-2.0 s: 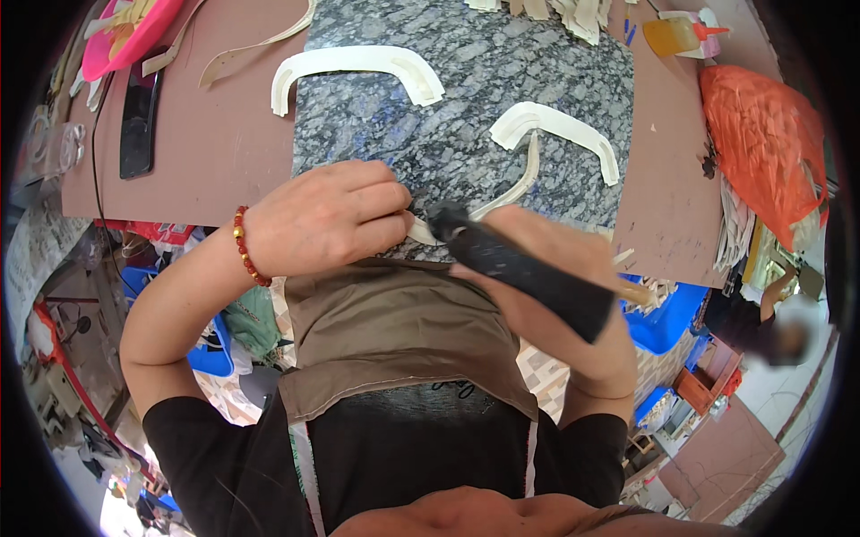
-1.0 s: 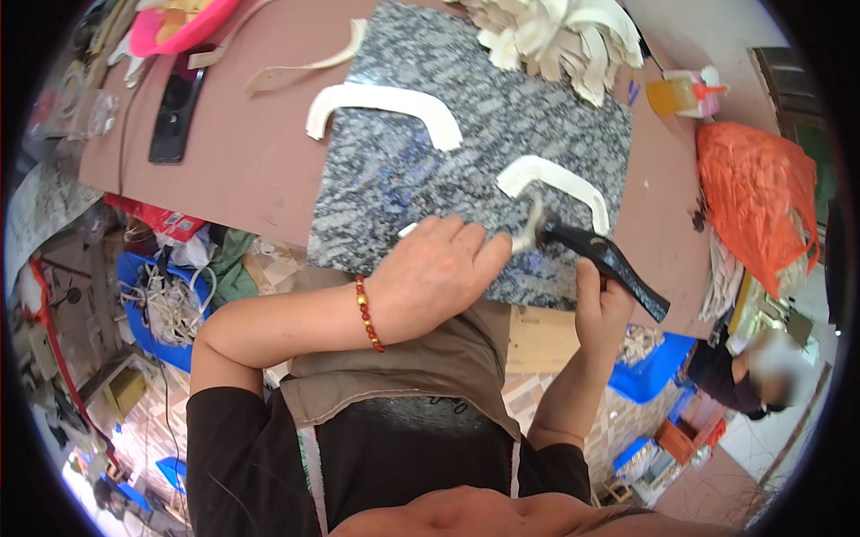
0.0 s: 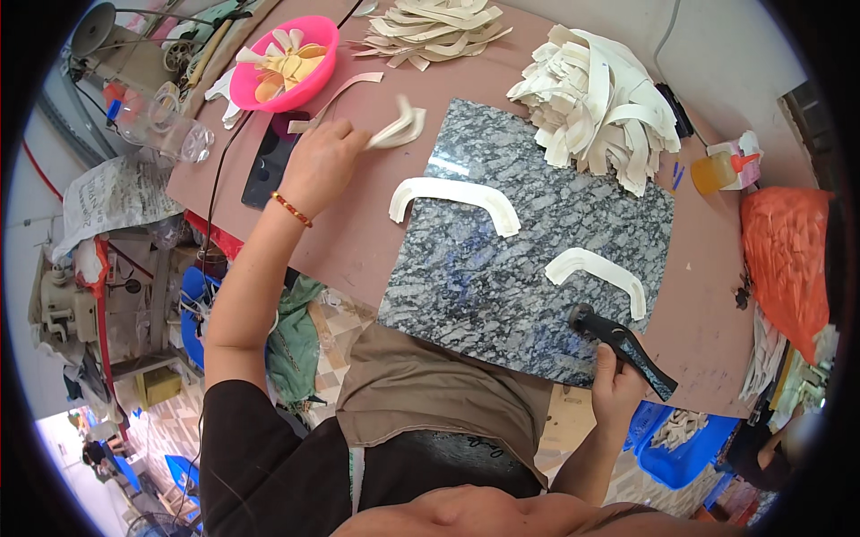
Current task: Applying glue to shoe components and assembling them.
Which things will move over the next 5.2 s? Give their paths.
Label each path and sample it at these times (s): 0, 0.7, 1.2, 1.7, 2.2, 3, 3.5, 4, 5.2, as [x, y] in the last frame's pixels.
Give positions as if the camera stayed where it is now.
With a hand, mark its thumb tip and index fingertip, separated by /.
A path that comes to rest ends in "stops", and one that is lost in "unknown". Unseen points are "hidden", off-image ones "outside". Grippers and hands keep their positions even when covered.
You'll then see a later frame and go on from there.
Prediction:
hammer with black head and wooden handle: [623, 346] [619, 348] [620, 346] [619, 348] [617, 347] [603, 361] [661, 337] [657, 353] [657, 353]
folded cream strip: [380, 136] [372, 174] stops
folded cream strip: [339, 89] [349, 87] [326, 93] [391, 140] [390, 161] stops
curved white shoe piece: [457, 191] [457, 191] [457, 191] [457, 191] [487, 190] [518, 290] [538, 259] stops
left hand: [356, 161]/[362, 145] [325, 97]/[332, 89] [337, 102]/[353, 90] [365, 161]/[374, 155] [471, 209]/[489, 199] [546, 282]/[565, 251] [549, 111]/[563, 114] [535, 55]/[545, 56] [569, 111]/[592, 106]
right hand: [599, 345]/[606, 340] [595, 345]/[605, 341] [598, 342]/[606, 339] [596, 342]/[604, 339] [590, 342]/[603, 336] [577, 345]/[597, 340] [653, 332]/[672, 315] [558, 115]/[575, 78] [609, 242]/[618, 234]

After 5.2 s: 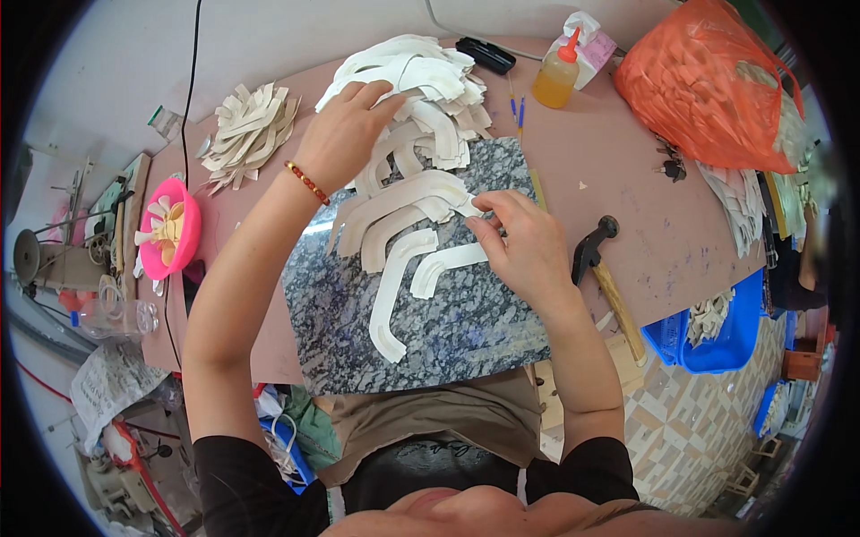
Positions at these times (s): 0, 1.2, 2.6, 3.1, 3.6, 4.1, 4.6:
curved white shoe piece: [460, 255] [478, 290] [448, 347] [423, 345] [468, 371] [457, 389] [456, 396]
bunch of curved white shoe pieces: [400, 197] [381, 205] stops
left hand: [381, 132]/[400, 111] [497, 254]/[514, 238] [443, 343]/[454, 341] [413, 344]/[417, 345] [439, 353]/[436, 359] [432, 368]/[427, 372] [433, 371]/[426, 376]
right hand: [473, 222]/[481, 208] [580, 279]/[584, 262] [469, 347]/[464, 335] [436, 357]/[439, 345] [455, 373]/[462, 367] [449, 390]/[455, 383] [536, 359]/[544, 342]

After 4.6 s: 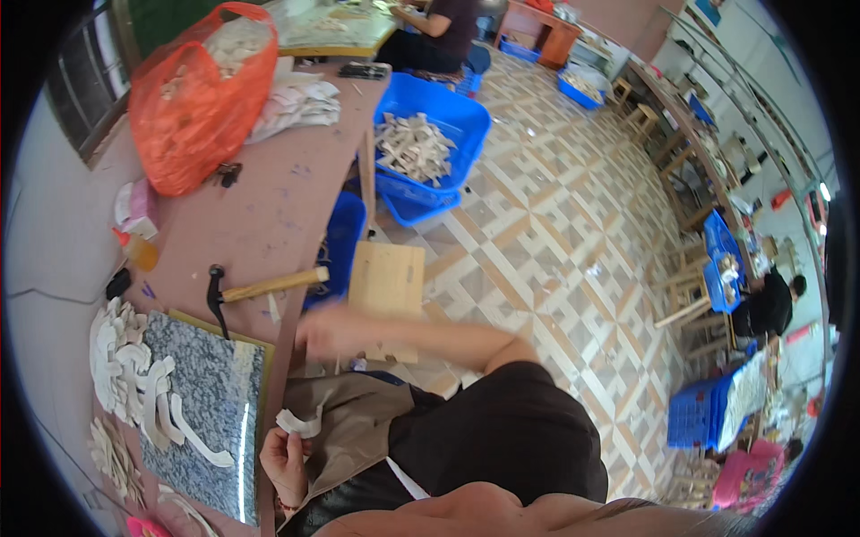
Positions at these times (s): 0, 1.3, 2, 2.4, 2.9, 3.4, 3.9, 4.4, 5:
curved white shoe piece: [301, 424] [253, 363] [241, 321] [255, 329] [259, 345] [273, 347] [260, 315] [276, 320] [294, 331]
left hand: [293, 430]/[296, 436] [244, 381]/[241, 375] [240, 342]/[240, 338] [252, 342]/[250, 340] [254, 355]/[253, 354] [268, 354]/[265, 353] [263, 325]/[267, 331] [277, 330]/[282, 336] [292, 342]/[297, 348]
right hand: [318, 347]/[310, 334] [335, 315]/[331, 306] [253, 329]/[252, 319] [266, 340]/[268, 333] [274, 350]/[277, 349] [282, 347]/[282, 346] [272, 323]/[272, 317] [287, 324]/[285, 318] [304, 332]/[302, 326]

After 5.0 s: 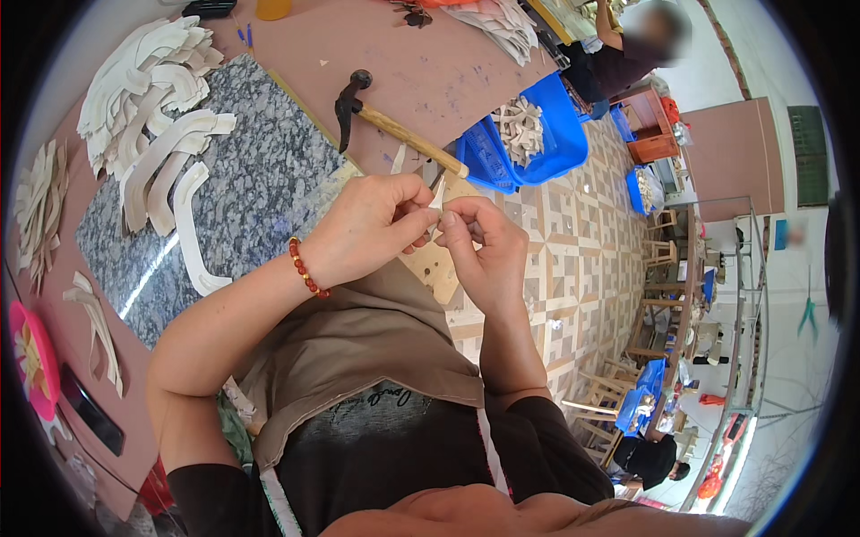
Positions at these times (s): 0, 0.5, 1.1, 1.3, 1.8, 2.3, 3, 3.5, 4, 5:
curved white shoe piece: [437, 207] [440, 206] [407, 195] [395, 213] [390, 225] [376, 221] [385, 242] [348, 213] [460, 230] [432, 233]
left hand: [433, 216]/[423, 224] [436, 218]/[426, 224] [400, 207]/[396, 214] [383, 225]/[381, 232] [374, 231]/[373, 237] [366, 228]/[365, 236] [374, 250]/[376, 254] [342, 180]/[336, 182] [456, 227]/[454, 219] [418, 239]/[415, 234]
right hand: [446, 215]/[445, 208] [448, 216]/[447, 210] [421, 212]/[425, 209] [407, 234]/[412, 231] [399, 248]/[407, 253] [387, 246]/[394, 247] [395, 261]/[401, 259] [395, 265]/[398, 267] [350, 258]/[361, 257] [358, 248]/[363, 239]

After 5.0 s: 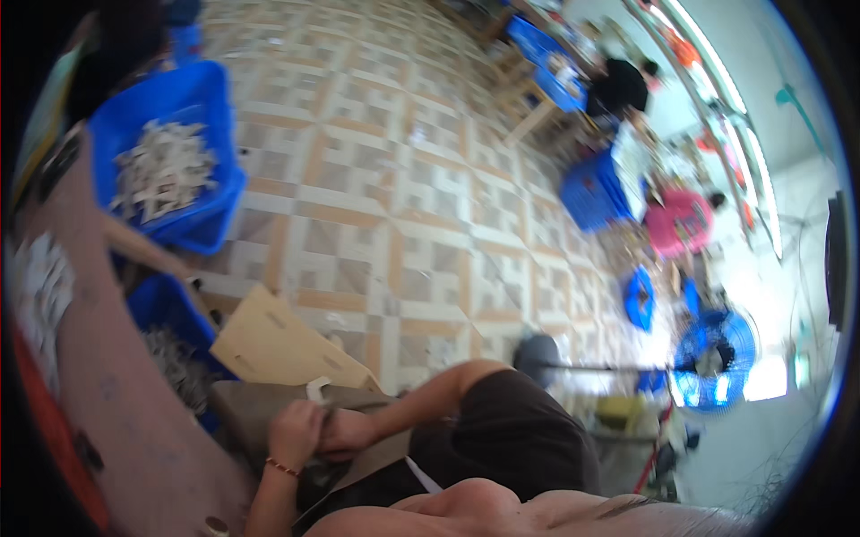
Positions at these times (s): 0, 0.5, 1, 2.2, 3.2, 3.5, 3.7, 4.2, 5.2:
curved white shoe piece: [317, 391] [305, 394] [252, 372] [362, 501] [322, 535] [334, 527] outside outside hidden
left hand: [326, 416]/[321, 416] [298, 404]/[293, 403] [243, 374]/[244, 385] [373, 497]/[371, 493] [337, 525]/[334, 524] outside outside outside outside
right hand: [332, 453]/[323, 448] [317, 452]/[315, 443] [327, 458]/[328, 450] [382, 496]/[379, 499] [336, 536]/[321, 535] [356, 520]/[342, 514] [371, 526]/[362, 525] outside outside

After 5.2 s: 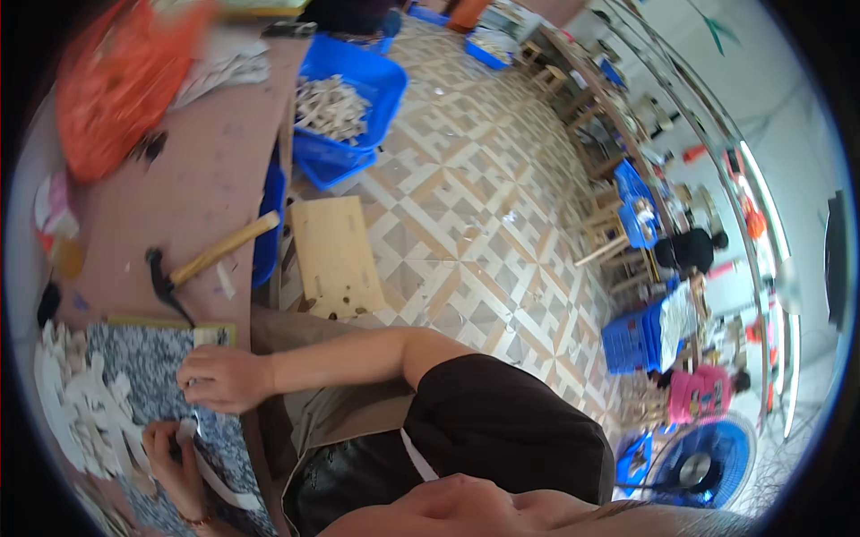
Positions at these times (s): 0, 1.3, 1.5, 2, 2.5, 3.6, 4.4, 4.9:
curved white shoe piece: [206, 470] [195, 462] [199, 470] [189, 462] [195, 454] [221, 486] [182, 445] [180, 441]
left hand: [183, 444]/[175, 429] [184, 438]/[178, 433] [191, 459]/[186, 448] [175, 435]/[170, 428] [189, 451]/[181, 436] [190, 444]/[188, 440] [175, 436]/[169, 430] [176, 436]/[169, 435]
right hand: [213, 402]/[204, 396] [291, 374]/[266, 332] [289, 376]/[264, 334] [287, 374]/[263, 332] [293, 369]/[269, 327] [305, 373]/[280, 335] [287, 375]/[262, 333] [286, 373]/[261, 331]

